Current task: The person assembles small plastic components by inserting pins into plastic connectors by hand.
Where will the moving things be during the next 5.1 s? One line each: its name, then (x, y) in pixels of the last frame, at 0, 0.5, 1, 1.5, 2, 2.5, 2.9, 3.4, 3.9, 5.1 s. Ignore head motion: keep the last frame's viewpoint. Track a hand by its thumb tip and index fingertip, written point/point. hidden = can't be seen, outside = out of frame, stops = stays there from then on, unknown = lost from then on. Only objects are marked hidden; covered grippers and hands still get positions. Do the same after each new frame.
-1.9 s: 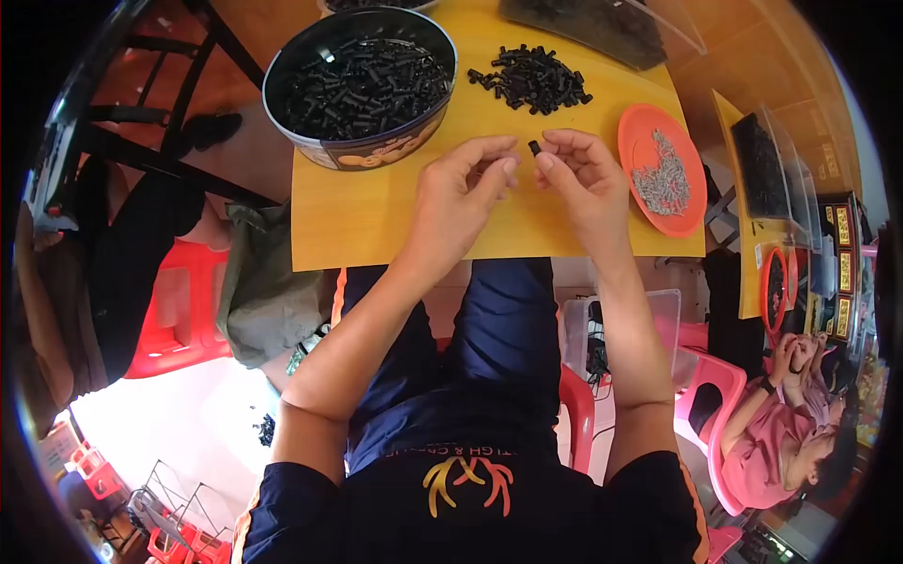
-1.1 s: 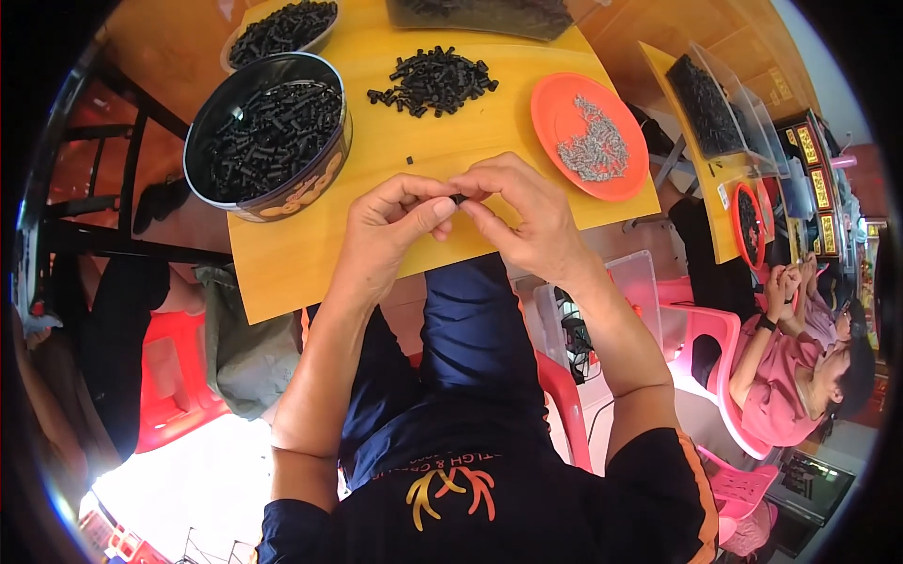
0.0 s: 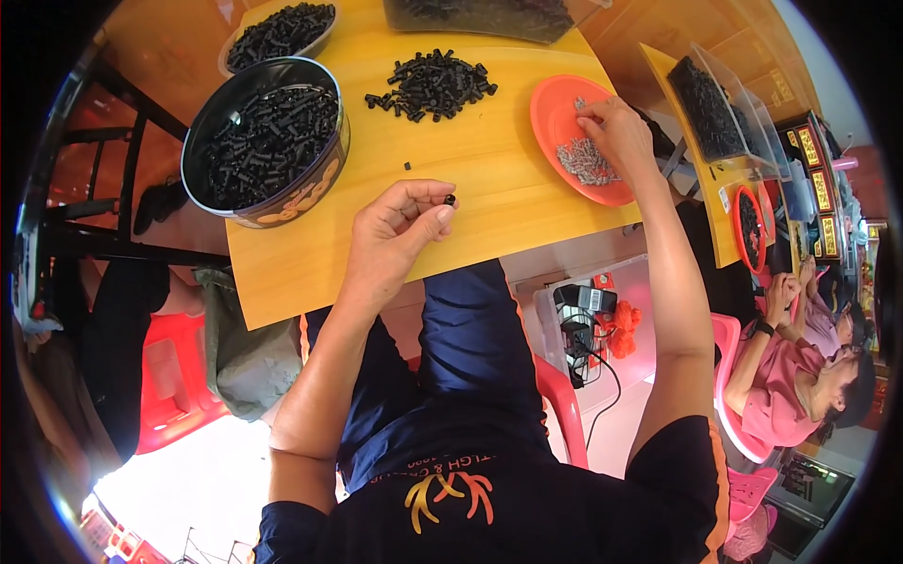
black plastic connector plug: hidden hidden hidden hidden hidden hidden (442, 132) (454, 142) (449, 200) (458, 200)
small silver metal pin: hidden (487, 151) (448, 190) hidden hidden hidden hidden hidden hidden hidden
right hand: (585, 119)/(587, 115) (499, 156)/(489, 139) (460, 193)/(451, 177) (453, 120)/(451, 106) (446, 119)/(445, 107) (437, 138)/(440, 128) (435, 137)/(444, 128) (461, 149)/(458, 134) (456, 195)/(447, 178) (463, 208)/(453, 178)

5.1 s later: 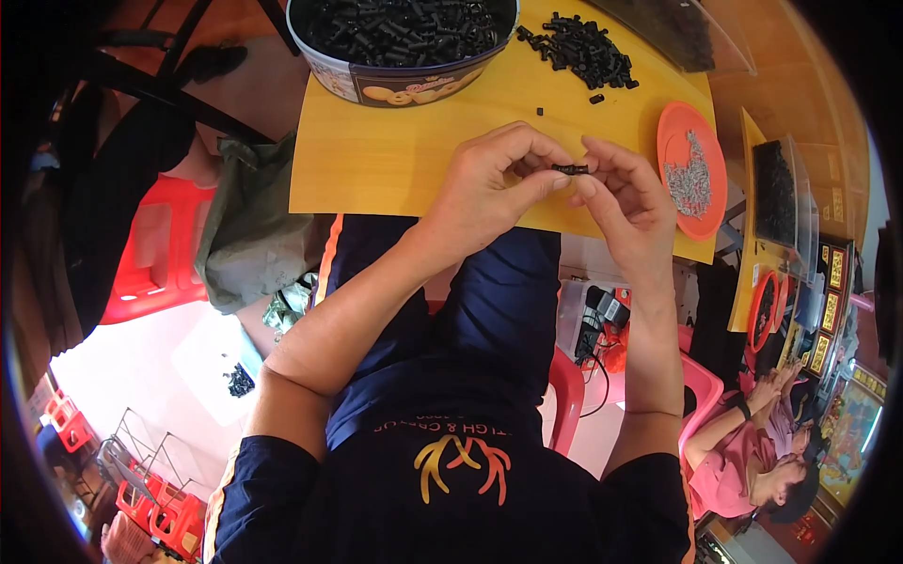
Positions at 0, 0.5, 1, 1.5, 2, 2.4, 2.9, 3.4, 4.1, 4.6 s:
black plastic connector sleeve: (562, 169) (569, 194) (558, 170) hidden hidden hidden hidden hidden hidden hidden
black plastic connector plug: (580, 169) (582, 199) (574, 175) hidden hidden hidden hidden hidden hidden hidden
black plastic connector sleeve: (595, 99) (595, 99) (595, 99) (593, 100) (566, 165) (553, 156) (545, 156) (534, 151) (523, 139) (518, 139)
small silver metal pin: hidden hidden hidden hidden hidden hidden (678, 131) (573, 149) hidden hidden
left hand: (559, 179)/(560, 164) (564, 204)/(573, 185) (551, 179)/(563, 157) (496, 91)/(511, 57) (556, 175)/(563, 160) (543, 163)/(545, 152) (536, 164)/(539, 149) (527, 161)/(530, 145) (516, 149)/(519, 135) (514, 149)/(515, 133)
right hand: (583, 178)/(584, 146) (588, 191)/(558, 184) (590, 170)/(555, 168) (593, 107)/(601, 98) (598, 176)/(592, 171) (671, 162)/(675, 163) (682, 136)/(673, 133) (590, 148)/(573, 138) (555, 146)/(554, 122) (537, 86)/(544, 79)

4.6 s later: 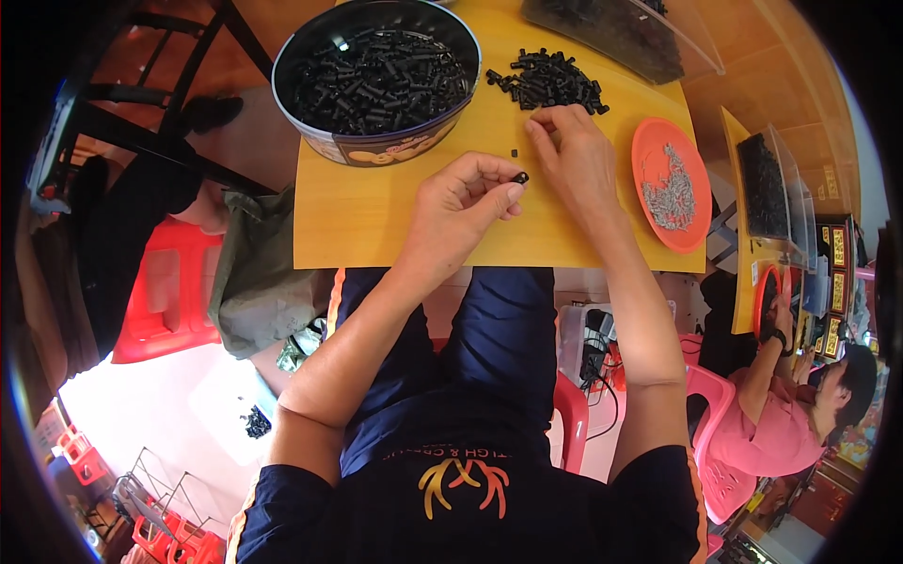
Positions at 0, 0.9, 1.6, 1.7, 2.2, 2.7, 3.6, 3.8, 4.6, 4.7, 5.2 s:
black plastic connector sleeve: (521, 178) (525, 179) (529, 191) (528, 193) (526, 198) (530, 203) (551, 219) (547, 222) (556, 229) (559, 228) (550, 207)
black plastic connector plug: hidden hidden (550, 186) (548, 189) (545, 193) (550, 198) (567, 211) (564, 217) (568, 227) (571, 226) (570, 203)
left hand: (518, 187)/(518, 173) (521, 188)/(522, 173) (531, 201)/(528, 184) (532, 202)/(529, 184) (529, 204)/(527, 190) (531, 207)/(531, 197) (545, 220)/(549, 208) (545, 224)/(549, 212) (550, 233)/(555, 219) (551, 236)/(558, 223) (548, 216)/(547, 201)
right hand: (534, 125)/(540, 117) (549, 144)/(549, 134) (562, 183)/(548, 175) (560, 185)/(547, 177) (551, 195)/(547, 187) (557, 197)/(549, 192) (576, 214)/(574, 207) (571, 220)/(573, 214) (584, 225)/(586, 217) (584, 230)/(586, 221) (589, 202)/(572, 181)

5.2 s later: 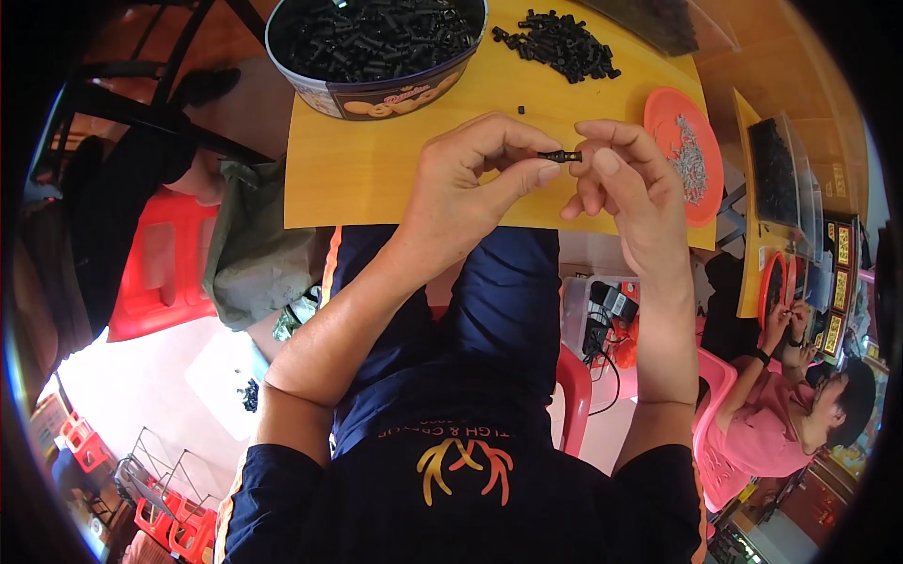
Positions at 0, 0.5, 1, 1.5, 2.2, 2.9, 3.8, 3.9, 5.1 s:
black plastic connector sleeve: (552, 157) (559, 172) (563, 172) hidden hidden hidden hidden hidden hidden
black plastic connector sleeve: hidden hidden hidden hidden (497, 25) (549, 111) (522, 139) (523, 141) (512, 129)
left hand: (549, 170)/(548, 154) (549, 180)/(559, 161) (556, 177)/(565, 161) (371, 17)/outside (511, 144)/(525, 121) (537, 129)/(534, 96) (520, 146)/(522, 122) (522, 146)/(522, 122) (497, 127)/(506, 116)
right hand: (594, 156)/(575, 135) (602, 155)/(540, 162) (593, 133)/(537, 139) (552, 61)/(551, 53) (494, 25)/(502, 22) (563, 107)/(552, 98) (681, 140)/(680, 135) (677, 139)/(676, 133) (660, 141)/(660, 135)

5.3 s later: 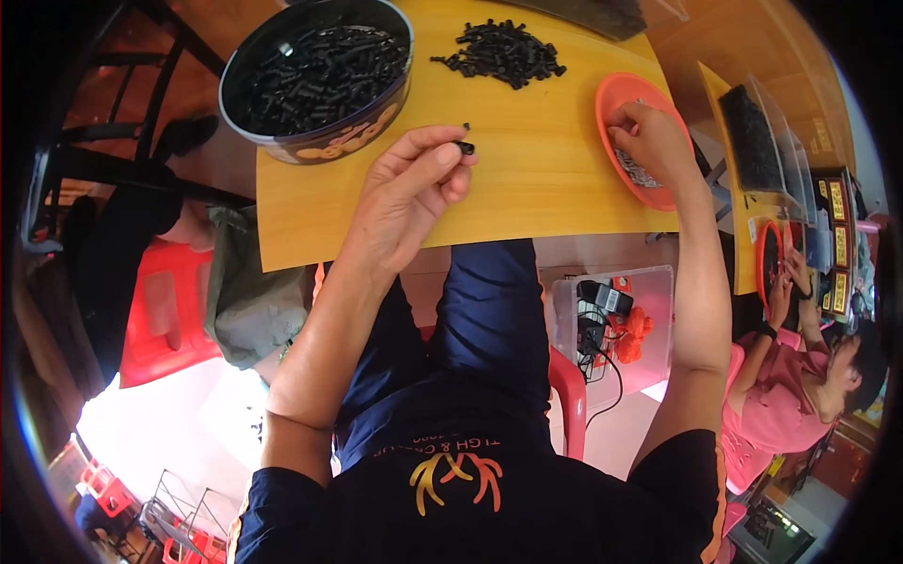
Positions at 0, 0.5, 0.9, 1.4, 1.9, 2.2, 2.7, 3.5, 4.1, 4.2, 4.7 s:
black plastic connector sleeve: (464, 148) (489, 155) (495, 152) (467, 148) (464, 147) (463, 145) (474, 159) (487, 177) (490, 178) (485, 172) (497, 171)
black plastic connector plug: hidden hidden hidden hidden (449, 57) (454, 65) (490, 156) (494, 180) (499, 175) (493, 171) (519, 168)
small silver metal pin: hidden (604, 110) (507, 149) hidden hidden hidden hidden hidden hidden hidden hidden
left hand: (446, 150)/(458, 132) (472, 162)/(481, 141) (481, 161)/(485, 146) (454, 158)/(461, 142) (447, 158)/(454, 139) (446, 157)/(452, 137) (463, 168)/(469, 149) (463, 178)/(482, 170) (488, 187)/(493, 168) (485, 182)/(488, 163) (492, 185)/(488, 161)
right hand: (615, 131)/(619, 125) (612, 116)/(606, 107) (523, 156)/(512, 139) (493, 149)/(484, 119) (451, 58)/(451, 55) (455, 54)/(456, 46) (501, 156)/(494, 138) (497, 185)/(503, 169) (505, 177)/(508, 165) (503, 165)/(499, 159) (531, 161)/(524, 174)

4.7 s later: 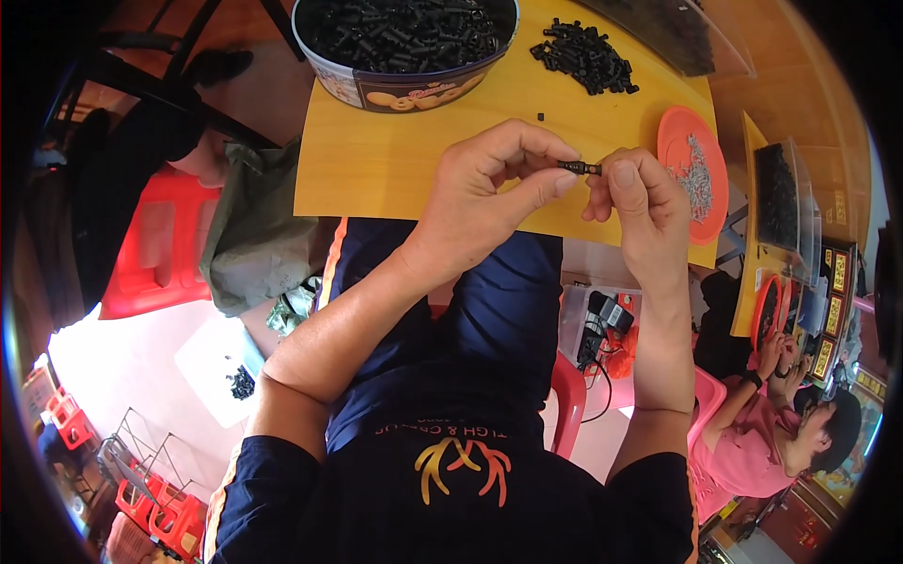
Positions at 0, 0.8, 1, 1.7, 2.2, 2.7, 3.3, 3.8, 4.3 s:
black plastic connector sleeve: (571, 166) (579, 186) (579, 191) hidden hidden hidden hidden hidden hidden
black plastic connector plug: (593, 169) (596, 189) (593, 194) hidden hidden hidden hidden hidden hidden
black plastic connector sleeve: hidden hidden hidden hidden (530, 48) (553, 96) (542, 142) (539, 145) (550, 152)
left hand: (563, 179)/(564, 154) (574, 201)/(586, 174) (572, 207)/(586, 182) (404, 5)/outside (528, 160)/(542, 126) (541, 121)/(543, 89) (534, 153)/(538, 138) (533, 154)/(535, 139) (545, 161)/(543, 148)
right hand: (609, 166)/(592, 176) (618, 182)/(563, 176) (618, 180)/(563, 176) (571, 48)/(568, 42) (544, 42)/(536, 38) (564, 98)/(558, 89) (681, 163)/(683, 156) (677, 160)/(684, 162) (600, 146)/(596, 142)

